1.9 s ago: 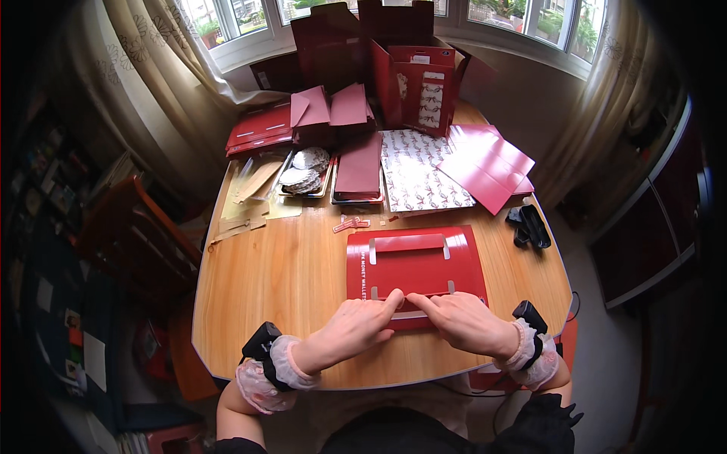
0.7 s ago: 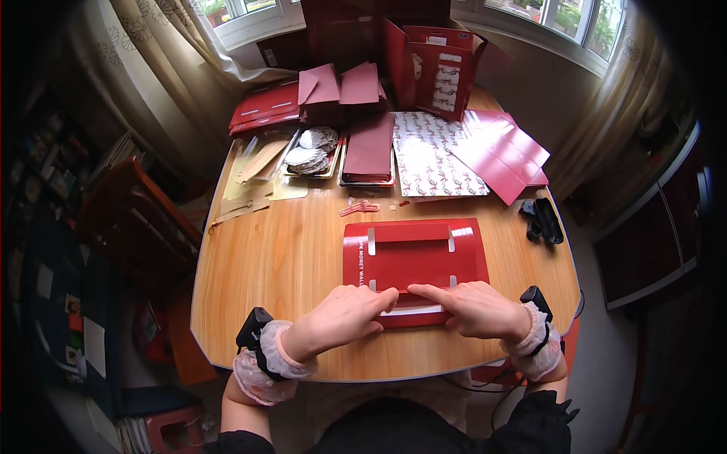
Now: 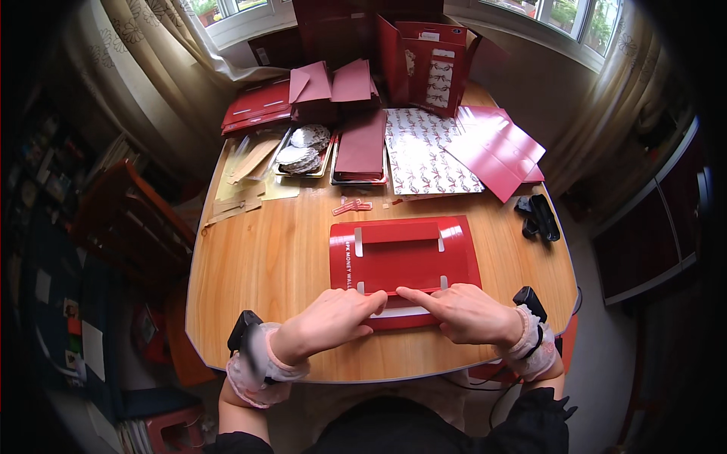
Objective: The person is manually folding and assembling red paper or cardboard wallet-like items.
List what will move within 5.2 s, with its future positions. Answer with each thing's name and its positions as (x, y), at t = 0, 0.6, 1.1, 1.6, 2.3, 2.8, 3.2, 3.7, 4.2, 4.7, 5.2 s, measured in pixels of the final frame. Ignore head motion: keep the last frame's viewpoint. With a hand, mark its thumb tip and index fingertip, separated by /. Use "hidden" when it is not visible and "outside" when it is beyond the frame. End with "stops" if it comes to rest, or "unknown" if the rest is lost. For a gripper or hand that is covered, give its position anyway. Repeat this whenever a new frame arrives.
red cardboard money wallet pack with cut-out flaps: (403, 270) (397, 269) (396, 269) (393, 268) (395, 272) (393, 281) (397, 278) (402, 267) (357, 294) (358, 299) (343, 296)
left hand: (368, 330)/(375, 309) (362, 331)/(371, 313) (363, 330)/(370, 312) (365, 329)/(371, 310) (362, 331)/(370, 312) (327, 238)/(313, 233) (334, 240)/(326, 223) (323, 233)/(324, 201) (305, 208)/(312, 178) (402, 220)/(414, 200) (373, 213)/(388, 196)
right hand: (449, 324)/(403, 284) (457, 306)/(442, 291) (443, 322)/(429, 313) (443, 315)/(431, 308) (443, 320)/(432, 314) (439, 330)/(426, 324) (462, 247)/(459, 230) (489, 225)/(483, 211) (472, 330)/(449, 311) (430, 255)/(413, 246) (402, 233)/(393, 235)

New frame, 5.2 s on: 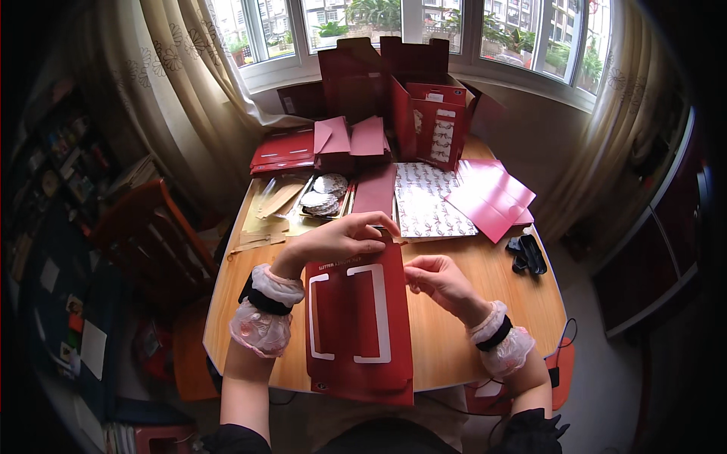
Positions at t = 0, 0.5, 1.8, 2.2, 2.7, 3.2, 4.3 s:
red cardboard money wallet pack with cut-out flaps: (356, 318) (331, 320) (350, 279) (349, 292) (367, 291) (372, 300) (382, 299)
left hand: (384, 248)/(397, 236) (383, 264)/(395, 250) (372, 326)/(367, 305) (371, 336)/(371, 314) (389, 344)/(390, 323) (390, 354)/(389, 337) (390, 348)/(391, 336)
right hand: (408, 267)/(400, 269) (412, 253)/(403, 253) (409, 293)/(405, 293) (415, 318)/(415, 303) (414, 335)/(409, 321) (417, 349)/(414, 332) (412, 346)/(412, 336)

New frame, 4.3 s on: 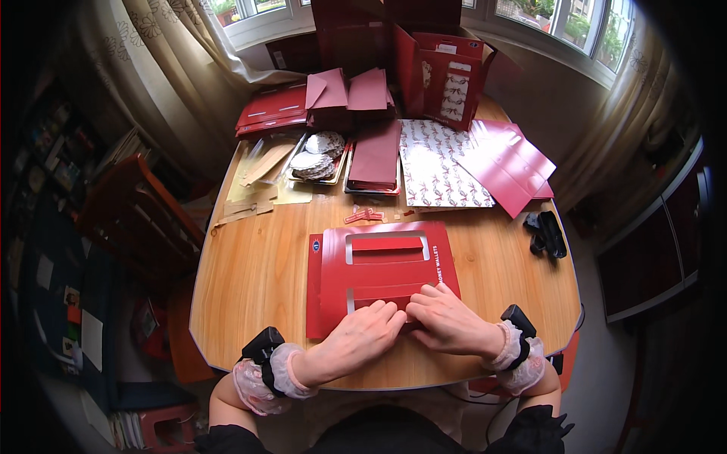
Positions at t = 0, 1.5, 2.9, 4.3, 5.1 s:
red cardboard money wallet pack with cut-out flaps: (383, 278) (389, 265) (408, 275) (411, 260) (418, 252)
left hand: (391, 333)/(393, 321) (387, 324)/(393, 308) (391, 326)/(396, 317) (391, 312)/(401, 284) (335, 264)/(343, 241)
right hand: (415, 332)/(416, 321) (412, 329)/(417, 313) (414, 322)/(418, 319) (424, 313)/(426, 297) (432, 309)/(432, 294)

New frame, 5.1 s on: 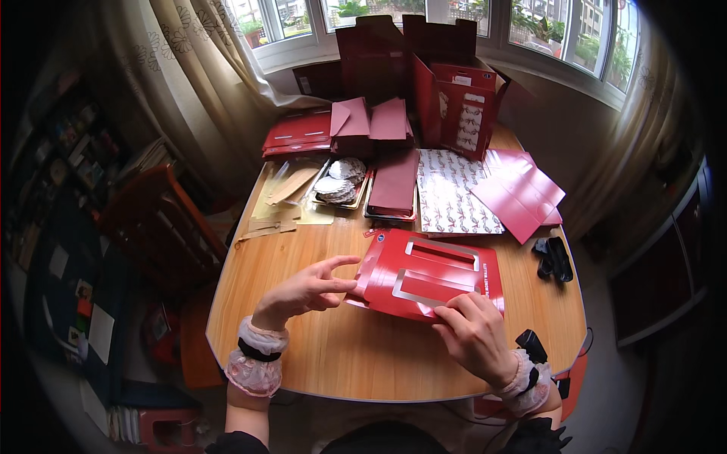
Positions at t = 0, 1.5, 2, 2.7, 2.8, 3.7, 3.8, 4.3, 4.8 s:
red cardboard money wallet pack with cut-out flaps: (429, 274) (436, 284) (437, 282) (434, 284) (435, 283) (419, 282) (417, 283) (410, 276) (396, 271)
left hand: (352, 282)/(361, 261) (391, 313)/(391, 285) (388, 314)/(397, 288) (402, 341)/(425, 305) (400, 336)/(429, 309) (390, 329)/(408, 312) (397, 332)/(412, 315) (392, 317)/(401, 305) (381, 303)/(389, 294)
right hand: (440, 328)/(441, 313) (417, 337)/(413, 320) (418, 336)/(421, 319) (416, 334)/(424, 324) (417, 334)/(429, 328) (423, 337)/(429, 321) (422, 339)/(428, 323) (464, 307)/(474, 269) (463, 293)/(466, 276)

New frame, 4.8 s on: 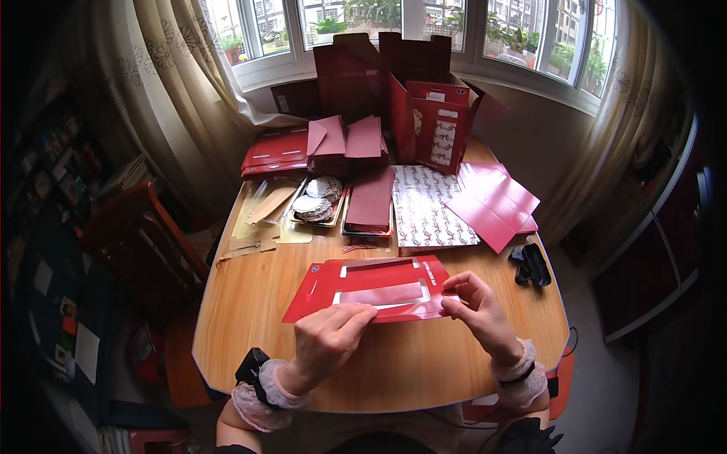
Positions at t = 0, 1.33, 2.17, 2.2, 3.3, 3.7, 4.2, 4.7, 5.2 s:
red cardboard money wallet pack with cut-out flaps: (375, 286) (371, 291) (365, 298) (366, 298) (388, 293) (400, 284) (400, 283) (393, 285) (388, 287)
left hand: (362, 317)/(369, 308) (399, 333)/(395, 312) (389, 334)/(397, 321) (390, 334)/(397, 321) (386, 333)/(387, 326) (366, 323)/(367, 307) (367, 320)/(373, 308) (366, 322)/(371, 316) (375, 330)/(383, 321)
right hand: (441, 303)/(443, 287) (417, 329)/(426, 290) (415, 334)/(411, 322) (416, 333)/(411, 322) (414, 333)/(410, 325) (423, 325)/(422, 316) (422, 324)/(422, 316) (419, 328)/(420, 319) (417, 333)/(415, 325)

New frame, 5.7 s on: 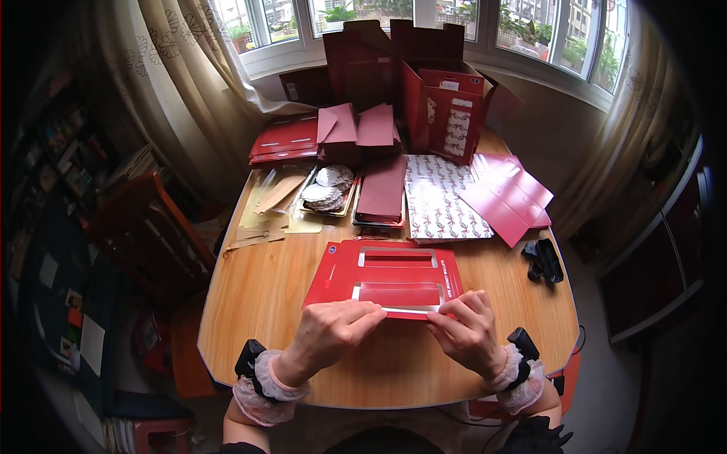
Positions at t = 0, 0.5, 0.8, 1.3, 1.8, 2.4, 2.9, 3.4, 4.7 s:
red cardboard money wallet pack with cut-out flaps: (389, 278) (383, 284) (378, 282) (378, 281) (382, 276) (384, 278) (382, 278) (376, 287) (397, 308)
left hand: (374, 320)/(379, 313) (381, 330)/(392, 323) (381, 325)/(386, 320) (384, 328)/(385, 325) (369, 316)/(367, 310) (351, 320)/(350, 312) (350, 320)/(347, 313) (312, 263)/(304, 260) (347, 280)/(361, 289)
right hand: (431, 324)/(431, 315) (420, 331)/(419, 322) (421, 328)/(420, 321) (420, 330)/(419, 324) (430, 319)/(431, 312) (428, 322)/(429, 315) (426, 323)/(428, 316) (424, 330)/(422, 327) (410, 338)/(409, 305)

